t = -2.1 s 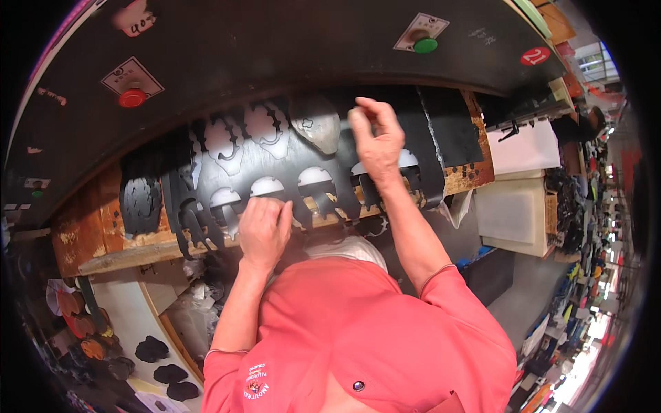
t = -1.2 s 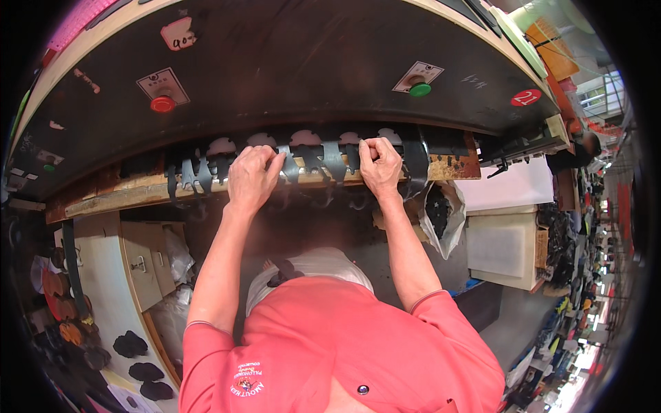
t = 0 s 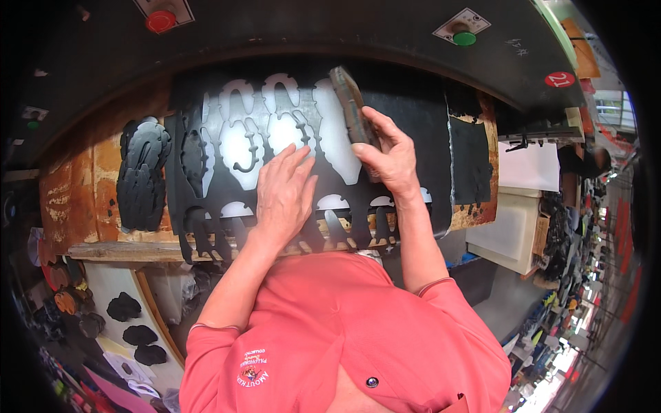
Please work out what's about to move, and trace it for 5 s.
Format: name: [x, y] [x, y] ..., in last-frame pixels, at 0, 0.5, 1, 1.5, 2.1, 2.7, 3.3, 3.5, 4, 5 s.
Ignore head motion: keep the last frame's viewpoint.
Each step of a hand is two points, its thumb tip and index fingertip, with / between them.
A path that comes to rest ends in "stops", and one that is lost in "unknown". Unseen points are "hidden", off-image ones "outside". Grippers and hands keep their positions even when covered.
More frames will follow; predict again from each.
sole-shaped metal cutting die: [355, 119] [377, 116] [375, 117] [380, 117] [376, 118] [375, 121] [372, 123] [373, 131] [376, 138] [380, 152]
worn wooden sliding press table: [279, 176] [279, 176] [279, 176] [279, 176] [279, 176] [279, 176] [279, 176] [299, 190] [301, 206] [291, 196]
black cut-out sole piece: hidden [365, 120] [314, 119] [177, 145] [144, 167] [144, 167] [144, 167] [144, 167] hidden hidden
left hand: [312, 180]/[310, 159] [377, 157]/[367, 132] [282, 146]/[286, 139] [157, 178]/[156, 172] [259, 167]/[247, 138] [287, 169]/[277, 135] [289, 217]/[288, 208] [303, 221]/[299, 224] [297, 207]/[289, 211] [299, 211]/[287, 214]
right hand: [352, 147]/[361, 111] [383, 126]/[377, 106] [384, 128]/[380, 106] [390, 131]/[384, 107] [384, 133]/[380, 107] [363, 154]/[381, 123] [359, 158]/[387, 127] [362, 154]/[388, 125] [441, 149]/[442, 148] [404, 194]/[403, 195]

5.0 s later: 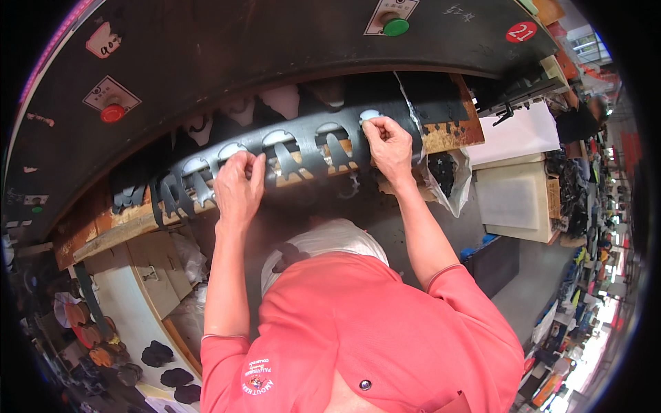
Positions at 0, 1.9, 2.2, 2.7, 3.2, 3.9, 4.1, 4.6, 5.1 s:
sole-shaped metal cutting die: [328, 91] [353, 65] [357, 64] [366, 59] [437, 90] [354, 66] [357, 74] [357, 69] [352, 69]
large black sheet with cutouts: [284, 134] [289, 148] stops
black cut-out sole piece: hidden [190, 100] [137, 140] stops
left hand: [262, 158]/[252, 164] [174, 126]/[179, 127] [130, 167]/[133, 171] [231, 116]/[223, 93] [223, 116]/[215, 98] [223, 114]/[216, 97] unknown
right hand: [365, 124]/[366, 127] [364, 68]/[353, 61] [367, 68]/[356, 59] [386, 57]/[363, 52] [459, 90]/[435, 77] [346, 85]/[362, 64] [364, 77]/[367, 66] [353, 103]/[367, 70] [355, 101]/[367, 71]

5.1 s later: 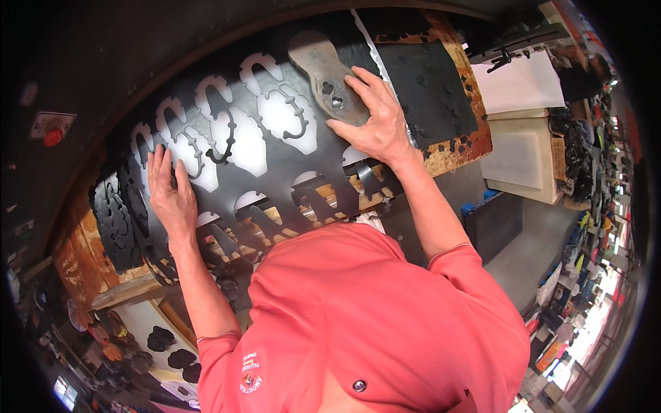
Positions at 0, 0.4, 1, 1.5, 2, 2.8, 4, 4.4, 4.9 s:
sole-shaped metal cutting die: [327, 78] [326, 79] [342, 96] [342, 96] [342, 96] [342, 96] [366, 68] [363, 69] [358, 67]
worn wooden sliding press table: [250, 180] [250, 180] [249, 178] [254, 177] [256, 178] [252, 176] [230, 174] stops
black cut-out sole piece: hidden hidden hidden hidden hidden hidden [355, 77] [283, 87] [139, 179]
left hand: [178, 165]/[168, 151] [210, 200]/[213, 191] [264, 200]/[260, 209] [259, 193]/[253, 206] [259, 190]/[251, 202] [270, 203]/[259, 216] [360, 104]/[362, 94] [275, 126]/[281, 124] [134, 202]/[133, 197]
right hand: [336, 121]/[347, 81] [325, 117]/[346, 75] [378, 130]/[384, 121] [384, 94]/[391, 99] [357, 146]/[361, 148] [365, 145]/[369, 141] [368, 73]/[362, 55] [365, 73]/[366, 54] [353, 80]/[364, 55]

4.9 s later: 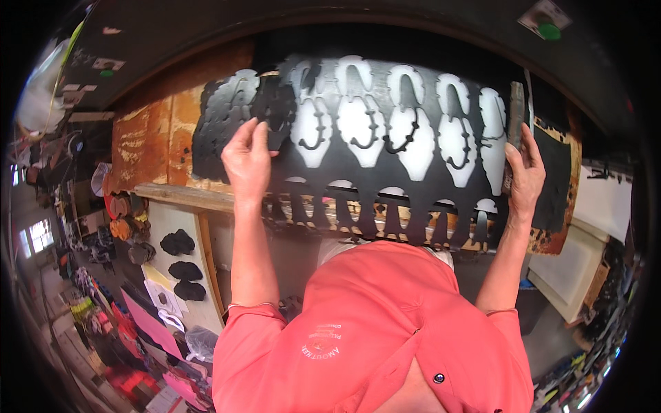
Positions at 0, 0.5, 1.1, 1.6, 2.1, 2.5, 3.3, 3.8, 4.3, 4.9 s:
sole-shaped metal cutting die: [514, 134] [513, 133] [498, 126] [517, 130] [504, 128] [494, 126] [471, 127] [333, 70] [327, 69] [324, 88]
large black sheet with cutouts: [390, 160] [390, 160] [396, 143] [411, 138] [403, 136] [400, 129] [405, 130] [406, 121] [406, 121] [423, 141]
worn wooden sliding press table: [346, 160] [346, 160] [346, 160] [346, 160] [346, 160] [346, 160] [346, 160] [346, 160] [346, 160] [348, 132]
black cut-out sole piece: [277, 105] [228, 119] [214, 129] stops
left hand: [262, 124]/[259, 118] [211, 151]/[205, 148] [372, 129]/[348, 85] [396, 174]/[383, 136] [245, 114]/[229, 101] [309, 96]/[289, 73] [319, 120]/[307, 89] [312, 120]/[299, 85] [321, 123]/[302, 84] [346, 195]/[347, 193]
right hand: [508, 144]/[521, 126] [503, 145]/[518, 125] [486, 159]/[506, 132] [505, 159]/[523, 135] unknown

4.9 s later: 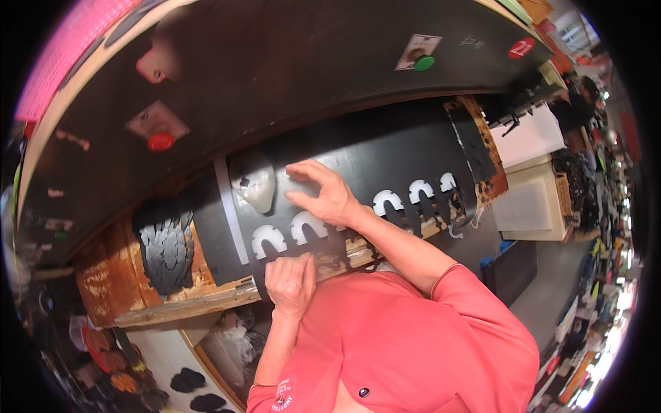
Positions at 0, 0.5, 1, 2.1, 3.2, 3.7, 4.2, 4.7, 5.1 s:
sole-shaped metal cutting die: [253, 179] hidden hidden hidden [247, 189] [267, 180] [271, 175] stops
large black sheet with cutouts: [346, 186] [352, 195] [354, 181] [333, 183] [341, 196] stops
worn wooden sliding press table: [284, 212] [300, 198] [305, 187] [287, 189] [280, 228] stops
black cut-out sole piece: hidden hidden hidden hidden hidden hidden [276, 191] [180, 238] [170, 247]
left hand: [307, 260]/[307, 258] [281, 237]/[279, 235] [250, 225]/[248, 229] [280, 219]/[266, 222] [237, 234]/[230, 210] [256, 223]/[243, 208] [275, 208]/[274, 196] [171, 271]/[170, 266] [172, 262]/[162, 255]
right hand: [290, 195]/[288, 171] [406, 163]/[405, 166] [362, 194]/[367, 196] [335, 197]/[335, 191] [252, 228]/[255, 183] [269, 202]/[270, 168] [276, 190]/[275, 163] [279, 190]/[279, 162] [282, 188]/[279, 163]

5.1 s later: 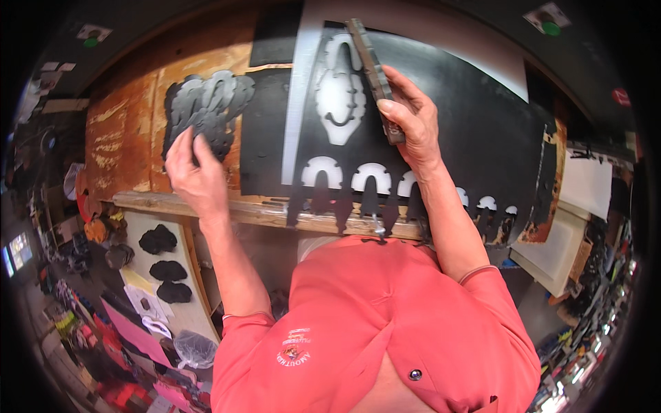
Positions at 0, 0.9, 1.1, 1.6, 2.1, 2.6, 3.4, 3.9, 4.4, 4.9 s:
sole-shaped metal cutting die: [375, 81] [394, 93] [389, 89] hidden hidden hidden [420, 87] [500, 125] [566, 184] [516, 152]
large black sheet with cutouts: [423, 134] [423, 134] [430, 147] [426, 163] [414, 162] [413, 160] [426, 142] stops
worn wooden sliding press table: [333, 134] [333, 134] [346, 137] [357, 151] [357, 153] [351, 157] [354, 139] stops
black cut-out sole piece: hidden hidden hidden hidden hidden hidden hidden [499, 131] [565, 189] [513, 156]
left hand: [204, 135]/[194, 125] [344, 151]/[342, 128] [366, 212]/[367, 217] [374, 188]/[364, 198] [374, 182]/[362, 192] [379, 188]/[368, 196] [372, 111]/[376, 85] [327, 123]/[332, 100] [324, 124]/[328, 100] [458, 193]/[457, 134]
right hand: [380, 101]/[380, 72] [376, 133]/[406, 94] [371, 127]/[398, 93] [536, 140]/[536, 140] [461, 173]/[463, 176] [468, 177]/[467, 178] [411, 114]/[425, 78] [525, 151]/[500, 108] [576, 212]/[577, 181] [530, 169]/[518, 146]

